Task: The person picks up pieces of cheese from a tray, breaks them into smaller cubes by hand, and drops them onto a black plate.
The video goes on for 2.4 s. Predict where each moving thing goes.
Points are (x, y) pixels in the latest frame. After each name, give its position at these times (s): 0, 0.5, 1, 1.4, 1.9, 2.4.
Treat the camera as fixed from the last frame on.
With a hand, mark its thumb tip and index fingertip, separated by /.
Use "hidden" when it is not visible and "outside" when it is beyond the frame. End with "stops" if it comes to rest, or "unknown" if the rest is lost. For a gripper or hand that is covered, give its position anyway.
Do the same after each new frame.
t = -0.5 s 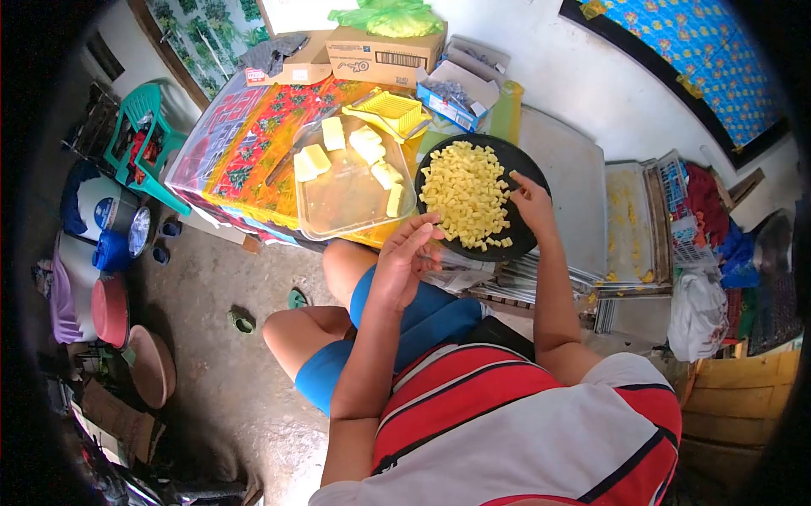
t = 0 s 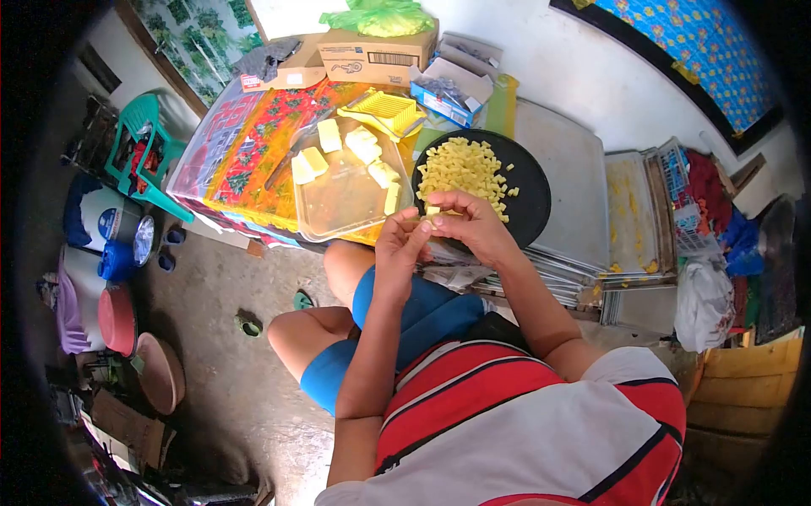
small yellow cheese strip: (432, 211) (433, 212) (449, 199) (469, 197) (498, 182) (490, 180)
left hand: (427, 225)/(419, 213) (430, 230)/(427, 213) (424, 211)/(438, 205) (459, 199)/(462, 196) (474, 201)/(471, 199) (487, 184)/(484, 182)
right hand: (439, 221)/(431, 201) (440, 217)/(433, 199) (452, 204)/(449, 186) (475, 201)/(468, 187) (504, 182)/(500, 174) (497, 183)/(493, 175)

